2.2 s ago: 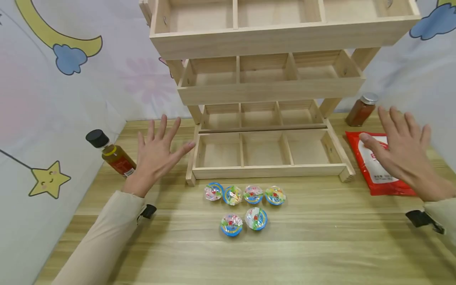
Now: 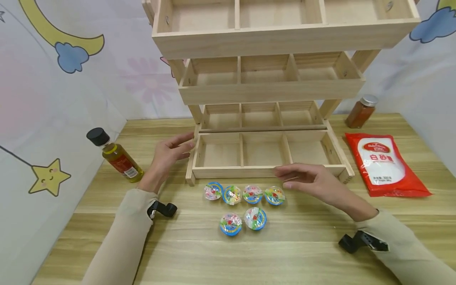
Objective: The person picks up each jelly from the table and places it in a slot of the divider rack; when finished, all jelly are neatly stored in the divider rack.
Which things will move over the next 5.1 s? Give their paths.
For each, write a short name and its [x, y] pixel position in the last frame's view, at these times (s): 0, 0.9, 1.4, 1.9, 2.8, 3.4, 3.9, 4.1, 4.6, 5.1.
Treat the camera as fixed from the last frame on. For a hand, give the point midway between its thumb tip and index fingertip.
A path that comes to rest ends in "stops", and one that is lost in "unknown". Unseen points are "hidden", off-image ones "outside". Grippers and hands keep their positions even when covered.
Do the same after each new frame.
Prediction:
yellow jelly cup: [275, 196] [275, 196] [274, 196] [274, 194] [258, 166] [234, 148] [221, 141] [217, 140] [212, 139] [209, 143]
right hand: [277, 176] [269, 191] [271, 193] [270, 192] [254, 165] [232, 148] [218, 141] [215, 139] [210, 139] [206, 142]

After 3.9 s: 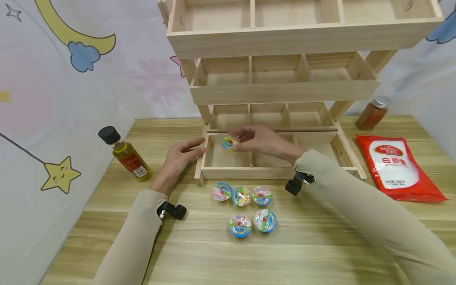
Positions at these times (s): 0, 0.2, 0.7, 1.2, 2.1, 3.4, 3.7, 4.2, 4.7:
yellow jelly cup: [230, 142] [226, 140] [221, 139] [217, 143] [215, 146] stops
right hand: [227, 141] [224, 139] [219, 139] [214, 142] [213, 145] [223, 139] [227, 143] [236, 156] [247, 172]

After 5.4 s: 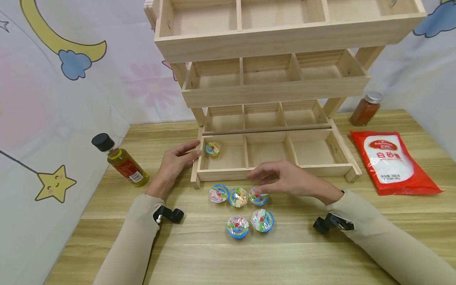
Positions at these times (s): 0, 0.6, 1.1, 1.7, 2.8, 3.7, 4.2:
pink jelly cup: [259, 196] [258, 195] [258, 195] [255, 186] [225, 157] [216, 157] [214, 161]
right hand: [247, 185] [251, 194] [252, 195] [248, 186] [220, 158] [211, 158] [210, 159]

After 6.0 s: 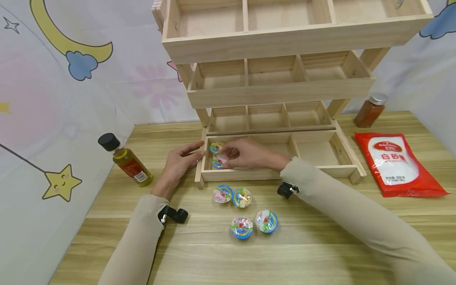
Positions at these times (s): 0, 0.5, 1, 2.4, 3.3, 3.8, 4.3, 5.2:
yellow jelly cup: [242, 198] [242, 198] [242, 198] [242, 198] [242, 198] [243, 194] [242, 179] [250, 144]
right hand: [219, 160] [226, 158] [234, 168] [235, 191] [235, 199] [235, 195] [236, 180] [243, 146]

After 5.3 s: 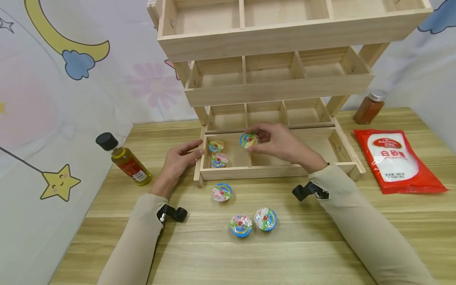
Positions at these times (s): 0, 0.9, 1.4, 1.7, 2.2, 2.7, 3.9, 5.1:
right hand: [242, 142] [248, 139] [250, 141] [251, 142] [250, 143] [250, 143] [259, 150] [259, 200]

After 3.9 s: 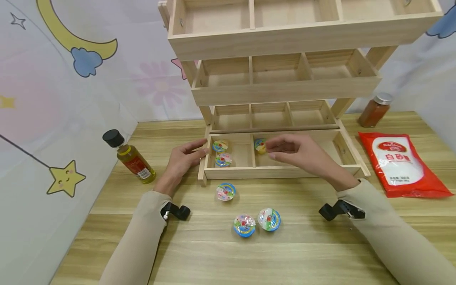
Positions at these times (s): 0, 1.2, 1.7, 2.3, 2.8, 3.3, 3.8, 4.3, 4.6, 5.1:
white and blue jelly cup: [269, 219] [269, 219] [269, 219] [270, 220] [269, 220] [268, 219] [267, 209] [268, 181] [267, 169] [266, 154]
right hand: [264, 150] [263, 200] [262, 209] [264, 217] [263, 218] [262, 218] [261, 208] [262, 181] [262, 169] [262, 154]

